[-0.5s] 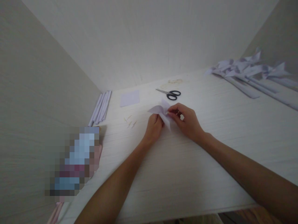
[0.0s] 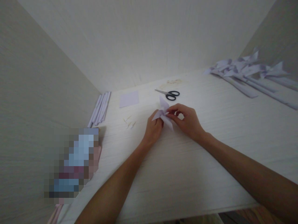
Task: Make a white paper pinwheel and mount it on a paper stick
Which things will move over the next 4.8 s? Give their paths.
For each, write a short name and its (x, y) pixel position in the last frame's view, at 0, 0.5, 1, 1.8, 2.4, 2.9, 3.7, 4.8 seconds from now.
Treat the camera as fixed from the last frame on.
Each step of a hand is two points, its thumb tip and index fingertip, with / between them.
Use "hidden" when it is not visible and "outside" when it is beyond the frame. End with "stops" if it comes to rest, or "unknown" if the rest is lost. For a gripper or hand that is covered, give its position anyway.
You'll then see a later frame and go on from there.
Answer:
left hand: (161, 115)/(163, 121) (163, 111)/(164, 117) (164, 116)/(164, 121) (165, 116)/(166, 122) (164, 117)/(166, 124) (164, 116)/(166, 123) (165, 115)/(166, 124) (167, 113)/(168, 119)
right hand: (167, 114)/(167, 113) (175, 107)/(176, 107) (171, 115)/(170, 113) (171, 117)/(169, 115) (169, 119)/(168, 116) (170, 117)/(168, 115) stops

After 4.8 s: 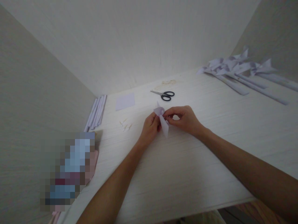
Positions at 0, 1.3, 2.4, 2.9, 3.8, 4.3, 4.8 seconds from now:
white paper pinwheel head: (162, 116) (161, 116) (160, 115) (160, 115) (158, 117) (157, 116) (155, 114)
left hand: (162, 114)/(163, 120) (161, 114)/(163, 119) (160, 116)/(164, 119) (161, 116)/(162, 124) (159, 119)/(164, 123) (160, 116)/(164, 122) (157, 114)/(158, 115)
right hand: (166, 119)/(162, 118) (166, 118)/(162, 117) (167, 118)/(164, 117) (166, 119)/(163, 118) (164, 118)/(162, 121) (163, 117)/(162, 119) (174, 98)/(165, 104)

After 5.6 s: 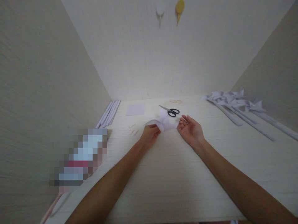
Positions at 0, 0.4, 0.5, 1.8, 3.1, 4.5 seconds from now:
white paper pinwheel head: (162, 122) (156, 120) (154, 119) (168, 124) (173, 126) (175, 122)
left hand: (164, 127)/(161, 125) (160, 125)/(156, 127) (161, 126)/(155, 128) (167, 127)/(169, 130) (170, 130)/(169, 132) (116, 102)/(117, 104)
right hand: (186, 117)/(185, 116) (185, 117)/(185, 117) (185, 118)/(185, 117) (175, 124)/(170, 125) (174, 130)/(172, 126) (174, 126)/(174, 123)

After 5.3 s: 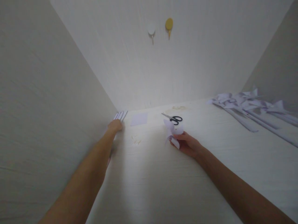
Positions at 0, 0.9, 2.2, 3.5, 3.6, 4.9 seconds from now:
white paper pinwheel head: (172, 133) (184, 128) (178, 131) (177, 132) (177, 132) (174, 133)
rolled white paper stick: hidden (166, 147) (157, 161) (163, 171) (164, 172) (164, 174)
left hand: (121, 125)/(120, 124) (170, 151)/(170, 135) (158, 134)/(167, 133) (165, 137)/(171, 139) (165, 137)/(171, 141) (168, 139)/(171, 144)
right hand: (173, 137)/(173, 133) (184, 130)/(183, 129) (178, 133)/(178, 132) (177, 133)/(177, 132) (177, 133)/(176, 132) (174, 135)/(173, 134)

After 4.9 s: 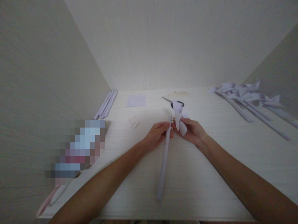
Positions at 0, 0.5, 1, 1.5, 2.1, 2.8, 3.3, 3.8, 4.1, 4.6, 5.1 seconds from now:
white paper pinwheel head: (179, 117) (176, 117) (174, 118) (174, 118) (179, 118) (185, 110) (185, 110) (183, 108) (173, 100) (152, 95) (154, 92)
rolled white paper stick: (165, 157) (165, 157) (164, 158) (163, 157) (162, 150) (166, 141) (165, 139) (164, 138) (160, 133) (157, 126) (159, 123)
left hand: (172, 123)/(174, 128) (173, 123)/(176, 130) (174, 124)/(175, 132) (174, 126)/(175, 132) (176, 126)/(178, 132) (177, 131)/(178, 136) (177, 130)/(177, 134) (175, 127)/(176, 132) (167, 120)/(171, 124) (157, 113)/(160, 115) (161, 115)/(165, 114)
right hand: (179, 119)/(177, 118) (179, 119)/(171, 118) (178, 121)/(175, 122) (177, 122)/(174, 121) (181, 118)/(179, 118) (186, 111)/(185, 111) (187, 111)/(186, 110) (187, 108)/(184, 107) (187, 108)/(187, 106) (157, 143)/(167, 145) (161, 141)/(168, 144)

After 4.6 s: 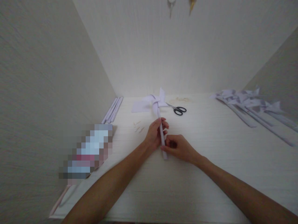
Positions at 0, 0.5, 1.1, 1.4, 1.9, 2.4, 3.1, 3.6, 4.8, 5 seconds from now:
white paper pinwheel head: (156, 101) (159, 99) (158, 100) (159, 101) (155, 100) (155, 100) (158, 98) (161, 95) (166, 93) (166, 92)
rolled white paper stick: (162, 131) (164, 128) (164, 129) (164, 129) (162, 128) (163, 128) (165, 125) (166, 123) (170, 120) (170, 120)
left hand: (161, 118)/(164, 120) (165, 120)/(169, 119) (165, 121)/(166, 123) (165, 120)/(167, 123) (163, 119)/(165, 121) (164, 119)/(166, 121) (168, 122)/(169, 119) (173, 126)/(172, 125) (173, 127)/(172, 133) (172, 128)/(171, 134)
right hand: (162, 146)/(171, 149) (165, 145)/(172, 148) (166, 145)/(172, 147) (166, 145)/(172, 147) (165, 145)/(170, 148) (167, 145)/(173, 147) (168, 142)/(173, 145) (168, 140)/(174, 142) (171, 137)/(177, 141) (171, 138)/(176, 141)

